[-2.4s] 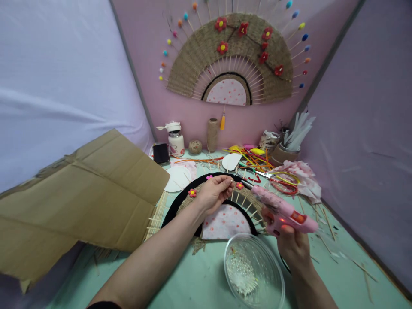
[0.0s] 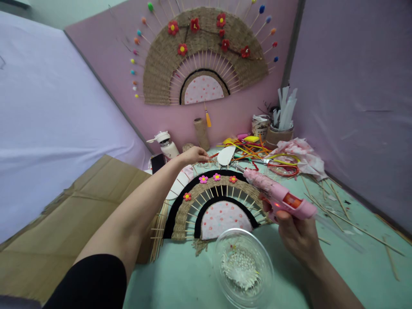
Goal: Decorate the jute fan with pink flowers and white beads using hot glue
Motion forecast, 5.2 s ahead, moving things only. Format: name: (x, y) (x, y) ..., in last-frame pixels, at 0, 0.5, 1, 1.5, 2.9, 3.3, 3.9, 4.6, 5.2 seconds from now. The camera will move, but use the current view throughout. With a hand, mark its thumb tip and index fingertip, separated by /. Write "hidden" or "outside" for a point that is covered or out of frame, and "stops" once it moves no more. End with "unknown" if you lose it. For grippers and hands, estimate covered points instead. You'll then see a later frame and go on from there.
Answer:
pink hot glue gun: (283, 197) (282, 196) (283, 196) (283, 196) (283, 194) (280, 193) (275, 192) (269, 198) (265, 197)
left hand: (210, 160)/(208, 160) (203, 159)/(208, 159) (201, 161)/(208, 160) (201, 163)/(208, 161) (247, 271)/(252, 280) (244, 267)/(250, 278) (213, 174)/(211, 169) (219, 175)/(216, 173) (221, 178)/(218, 174)
right hand: (276, 211)/(266, 206) (275, 210)/(266, 209) (276, 209)/(262, 202) (274, 209)/(261, 195) (278, 209)/(263, 196) (274, 206)/(264, 205) (270, 206)/(258, 191) (263, 208)/(254, 197) (261, 208)/(250, 197)

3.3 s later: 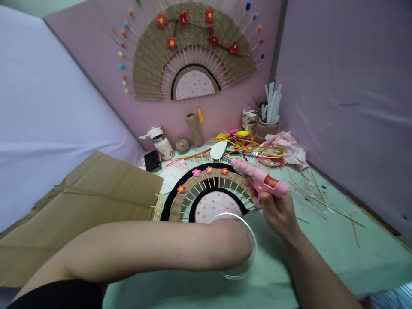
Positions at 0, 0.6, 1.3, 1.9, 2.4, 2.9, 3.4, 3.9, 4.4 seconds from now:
pink hot glue gun: (263, 179) (260, 179) (254, 185) (251, 184) stops
small white bead: hidden (205, 162) (210, 166) (212, 167) (211, 168) (210, 167) (209, 167) (210, 169) (212, 169)
left hand: (234, 249)/(239, 257) (203, 164)/(201, 159) (209, 166)/(207, 165) (211, 169)/(209, 166) (209, 167)/(207, 166) (208, 167)/(207, 166) (209, 168)/(209, 168) (207, 168)/(206, 159) (208, 168)/(208, 158)
right hand: (257, 191)/(251, 191) (255, 191)/(245, 180) (249, 194)/(242, 186) (247, 193)/(239, 186) (247, 195)/(240, 184) (245, 195)/(237, 184) (243, 196)/(238, 194) (243, 196)/(235, 185) (245, 196)/(238, 189)

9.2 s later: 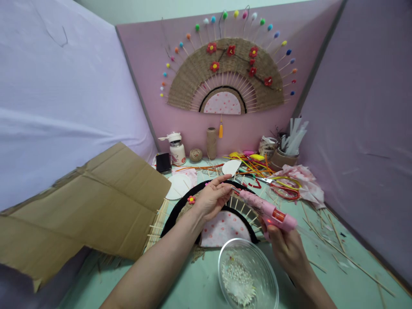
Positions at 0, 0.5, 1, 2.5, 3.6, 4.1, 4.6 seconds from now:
pink hot glue gun: (271, 212) (270, 212) (297, 217) hidden hidden hidden (278, 224)
left hand: (232, 186)/(230, 175) (232, 185)/(229, 175) (220, 166)/(217, 157) (227, 169)/(231, 161) (226, 168)/(229, 161) stops
right hand: (265, 222)/(255, 212) (264, 221)/(254, 212) (298, 233)/(270, 226) unknown

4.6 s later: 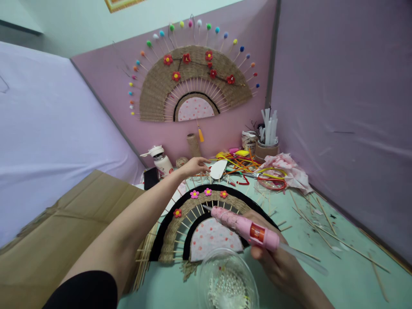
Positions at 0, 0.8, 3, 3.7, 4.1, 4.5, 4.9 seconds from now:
pink hot glue gun: (248, 229) (248, 230) (266, 218) (268, 217) (267, 217) (263, 217) (262, 217)
left hand: (210, 170)/(212, 163) (209, 166)/(211, 161) outside (209, 209)/(210, 219) (208, 194)/(210, 187) (209, 194)/(207, 191) (207, 192)/(205, 190)
right hand: (254, 249)/(243, 243) (255, 250)/(248, 248) (261, 232)/(249, 218) (260, 230)/(249, 218) (259, 230)/(250, 219) (256, 230)/(249, 226) (255, 229)/(245, 219)

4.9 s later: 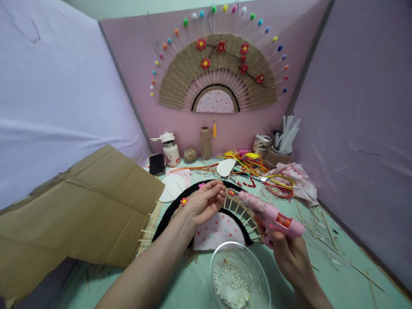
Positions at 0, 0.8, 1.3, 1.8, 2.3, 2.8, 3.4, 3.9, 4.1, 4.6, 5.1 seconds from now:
pink hot glue gun: (275, 218) (274, 219) (269, 219) stops
right hand: (268, 229)/(255, 218) (268, 229)/(258, 219) (267, 228)/(255, 227) (268, 230)/(256, 228) (264, 228)/(250, 223) (263, 228)/(249, 218) (262, 227)/(249, 222) (262, 227)/(249, 220) (262, 227)/(248, 216) (262, 227)/(249, 215) (261, 227)/(249, 220)

